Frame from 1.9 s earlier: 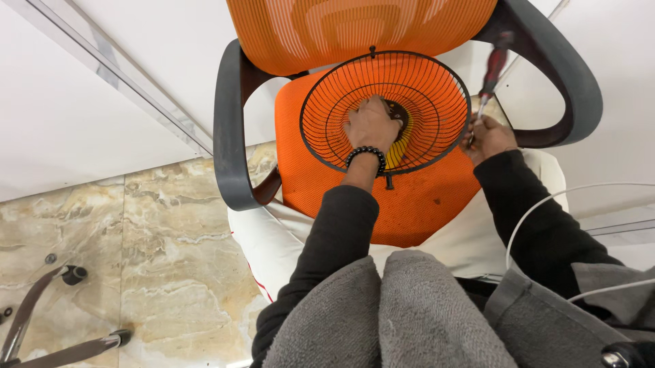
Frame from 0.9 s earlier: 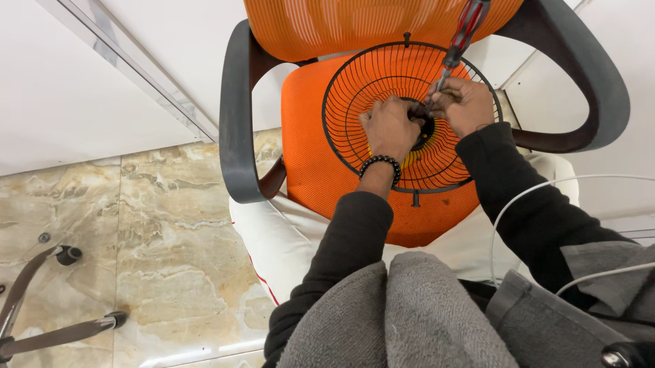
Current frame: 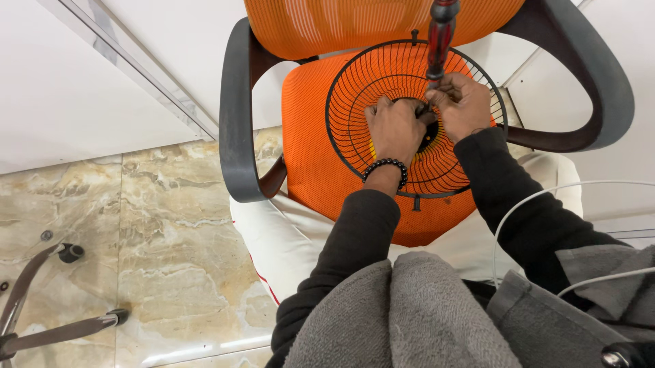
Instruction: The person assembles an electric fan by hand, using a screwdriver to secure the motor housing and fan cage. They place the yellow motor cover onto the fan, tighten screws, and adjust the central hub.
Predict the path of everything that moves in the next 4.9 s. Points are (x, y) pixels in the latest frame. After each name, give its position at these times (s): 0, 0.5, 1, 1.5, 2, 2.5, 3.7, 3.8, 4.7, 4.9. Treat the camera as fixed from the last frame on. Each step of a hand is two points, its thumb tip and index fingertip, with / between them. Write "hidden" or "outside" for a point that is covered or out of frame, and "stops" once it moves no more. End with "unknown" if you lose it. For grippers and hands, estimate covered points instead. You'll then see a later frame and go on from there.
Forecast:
red and black screwdriver: (436, 65) (450, 69) (442, 62) (452, 63) (442, 68) (461, 64) (458, 64) (453, 64) (445, 61) (452, 63)
left hand: (431, 119)/(418, 118) (430, 118)/(422, 113) (432, 118)/(424, 111) (429, 120)/(423, 108) (433, 125)/(423, 114) (434, 126)/(427, 117) (430, 123)/(428, 108) (430, 122)/(427, 114) (427, 123)/(420, 115) (427, 124)/(418, 120)

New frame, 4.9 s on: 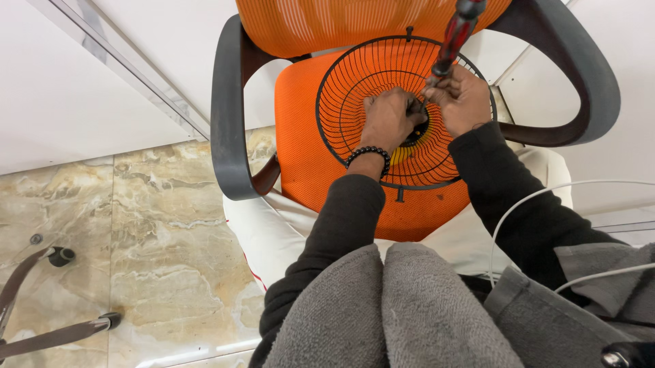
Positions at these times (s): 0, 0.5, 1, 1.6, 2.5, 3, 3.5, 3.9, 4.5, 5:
red and black screwdriver: (445, 59) (449, 61) (444, 57) (451, 58) (458, 54) (448, 60) (444, 59) (446, 60) (447, 59) (426, 67)
left hand: (421, 121)/(413, 117) (421, 123)/(412, 116) (426, 121)/(414, 116) (422, 122)/(416, 113) (413, 123)/(428, 99) (424, 115)/(424, 105) (428, 113)/(415, 113) (422, 126)/(419, 112) (413, 120)/(420, 90) (423, 114)/(416, 110)
right hand: (431, 91)/(431, 79) (435, 93)/(432, 81) (429, 89)/(429, 81) (424, 83)/(426, 68) (440, 80)/(442, 72) (426, 88)/(430, 79) (423, 90)/(428, 81) (429, 92)/(430, 78) (425, 82)/(425, 68) (418, 92)/(418, 80)

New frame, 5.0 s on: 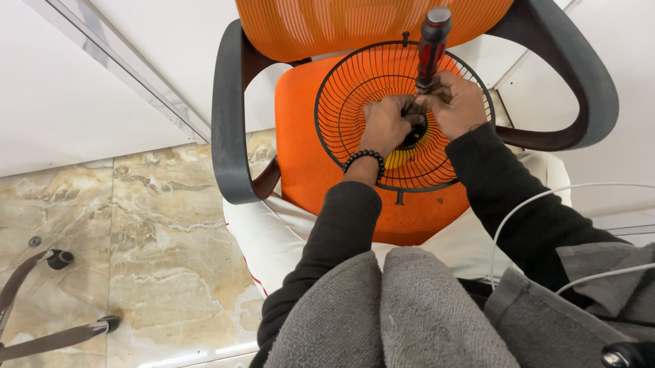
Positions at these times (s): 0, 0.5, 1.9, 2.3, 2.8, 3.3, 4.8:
red and black screwdriver: (426, 72) (425, 69) (427, 62) (428, 62) (430, 59) (427, 59) (446, 64)
right hand: (418, 96)/(418, 84) (413, 96)/(414, 89) (415, 74)/(428, 52) (418, 66)/(422, 53) (423, 64)/(420, 54) (420, 76)/(418, 58) (421, 84)/(441, 62)

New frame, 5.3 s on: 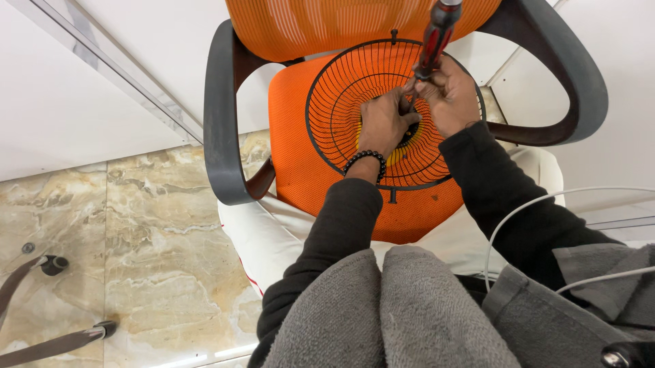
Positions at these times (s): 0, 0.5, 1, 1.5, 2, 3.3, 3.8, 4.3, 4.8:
red and black screwdriver: (428, 61) (426, 65) (415, 64) (426, 58) (433, 58) (457, 61) (463, 58) (442, 58) (400, 90)
left hand: (419, 118)/(404, 113) (410, 121)/(410, 99) (410, 117)/(407, 107) (412, 118)/(408, 101) (415, 123)/(407, 109) (415, 120)/(406, 108) (405, 117)/(410, 100) (409, 119)/(405, 99) (405, 107)/(405, 100)
right hand: (417, 85)/(418, 71) (411, 85)/(409, 77) (403, 90)/(408, 80) (413, 91)/(411, 86) (418, 90)/(414, 83) (421, 97)/(420, 84) (426, 91)/(423, 67) (428, 89)/(424, 87) (417, 113)/(420, 100)

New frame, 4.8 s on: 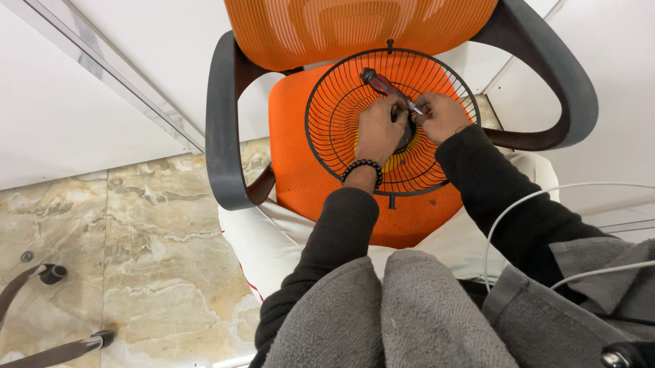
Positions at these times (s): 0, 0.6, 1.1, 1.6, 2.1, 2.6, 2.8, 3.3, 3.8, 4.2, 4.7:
red and black screwdriver: (399, 97) (402, 97) (408, 90) (412, 81) (410, 91) (395, 101) (394, 102) (399, 95) (394, 100) stops
left hand: (405, 114)/(404, 107) (372, 88)/(373, 88) (369, 97)/(371, 93) (371, 113)/(366, 99) (374, 126)/(387, 104) (377, 127)/(385, 111) (376, 129)/(383, 113) (379, 129)/(389, 111) (380, 129)/(382, 110) stops
right hand: (416, 120)/(419, 107) (416, 114)/(418, 104) (421, 105)/(419, 104) (425, 101)/(418, 102) (417, 107)/(418, 108) (404, 121)/(409, 112) (404, 122)/(411, 112) (405, 116)/(413, 119) (404, 123)/(408, 114) (403, 118)/(411, 114) (405, 122)/(413, 116)

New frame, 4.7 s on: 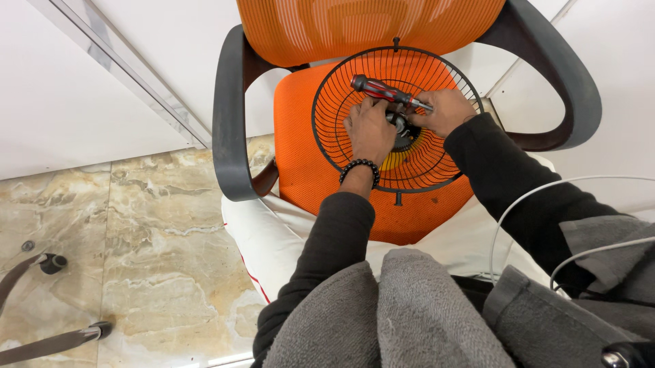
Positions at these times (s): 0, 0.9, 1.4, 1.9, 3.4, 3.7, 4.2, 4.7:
black wire fan cage with yellow motor housing: (397, 122) (397, 122) (397, 122) (398, 123) (396, 121) (395, 121) (419, 121) (435, 119)
red and black screwdriver: (400, 97) (408, 91) (404, 90) (412, 84) stops
thin metal screw: hidden hidden hidden hidden (436, 71) (481, 68) hidden hidden
left hand: (386, 127)/(387, 107) (388, 125)/(397, 110) (395, 125)/(399, 111) (391, 125)/(397, 108) (389, 129)/(397, 105) (393, 125)/(397, 109) (415, 129)/(416, 114) (432, 127)/(428, 108)
right hand: (410, 120)/(417, 113) (412, 110)/(415, 109) (418, 113)/(417, 98) (413, 121)/(416, 113) (442, 76)/(444, 70) (487, 74)/(486, 71) (435, 115)/(430, 112) (455, 97)/(445, 91)

